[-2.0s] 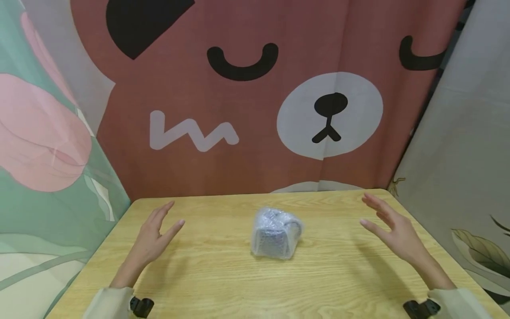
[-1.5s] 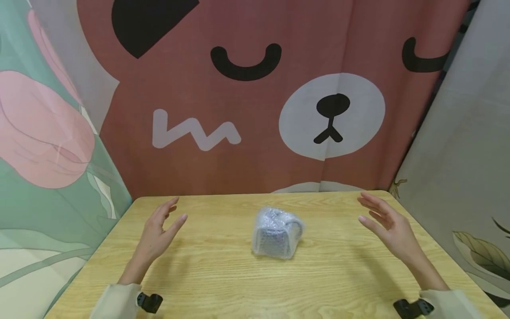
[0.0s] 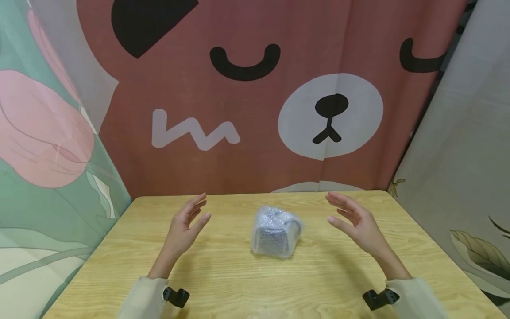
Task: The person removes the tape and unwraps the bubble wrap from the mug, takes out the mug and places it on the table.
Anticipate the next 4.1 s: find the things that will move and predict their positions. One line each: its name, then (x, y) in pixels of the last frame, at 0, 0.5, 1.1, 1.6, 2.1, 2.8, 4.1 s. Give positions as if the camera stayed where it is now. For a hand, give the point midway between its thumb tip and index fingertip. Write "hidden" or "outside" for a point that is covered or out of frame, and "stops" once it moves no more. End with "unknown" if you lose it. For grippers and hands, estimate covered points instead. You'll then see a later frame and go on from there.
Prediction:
left hand: (209, 206) (219, 204) (229, 202) (236, 206) (249, 214) (259, 225) (281, 245)
right hand: (333, 206) (323, 208) (313, 213) (305, 218) (302, 217) (297, 218) (291, 219)

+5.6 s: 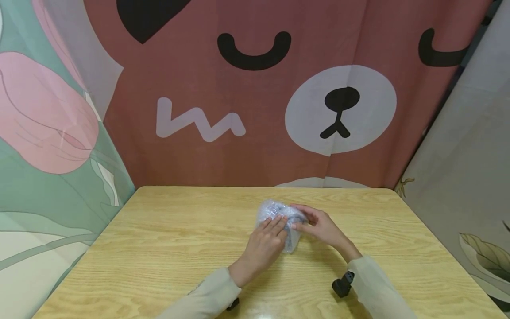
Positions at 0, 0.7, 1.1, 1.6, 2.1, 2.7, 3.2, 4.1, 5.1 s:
left hand: (285, 235) (282, 236) (283, 236) (283, 237) (283, 238) (284, 237) (285, 237) (284, 229) (280, 222)

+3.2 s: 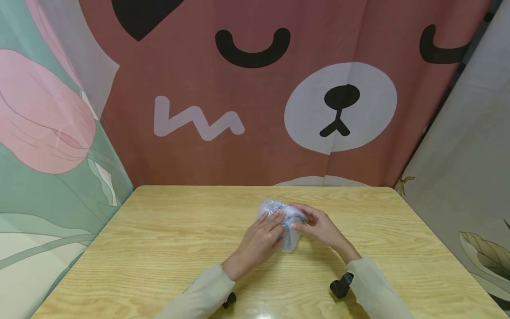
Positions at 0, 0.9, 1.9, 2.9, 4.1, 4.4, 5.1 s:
left hand: (284, 237) (284, 229) (280, 221) (280, 219) (272, 215) (269, 213) (265, 207)

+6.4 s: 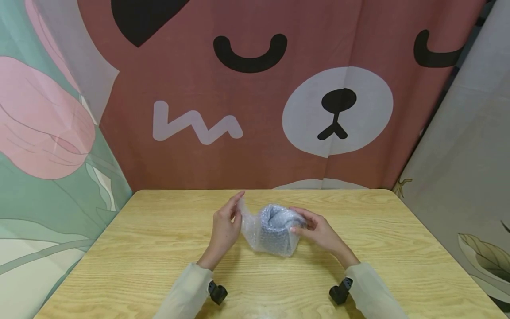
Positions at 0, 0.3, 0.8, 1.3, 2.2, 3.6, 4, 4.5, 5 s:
left hand: (243, 202) (239, 204) (232, 205) (227, 207) (222, 210) (216, 215) stops

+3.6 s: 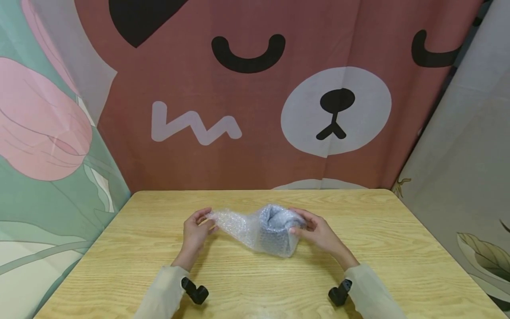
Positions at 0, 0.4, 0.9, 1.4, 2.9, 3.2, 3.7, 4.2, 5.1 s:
left hand: (215, 216) (214, 218) (213, 220) (213, 218) (228, 204) (239, 208) (261, 216) (267, 218) (271, 219)

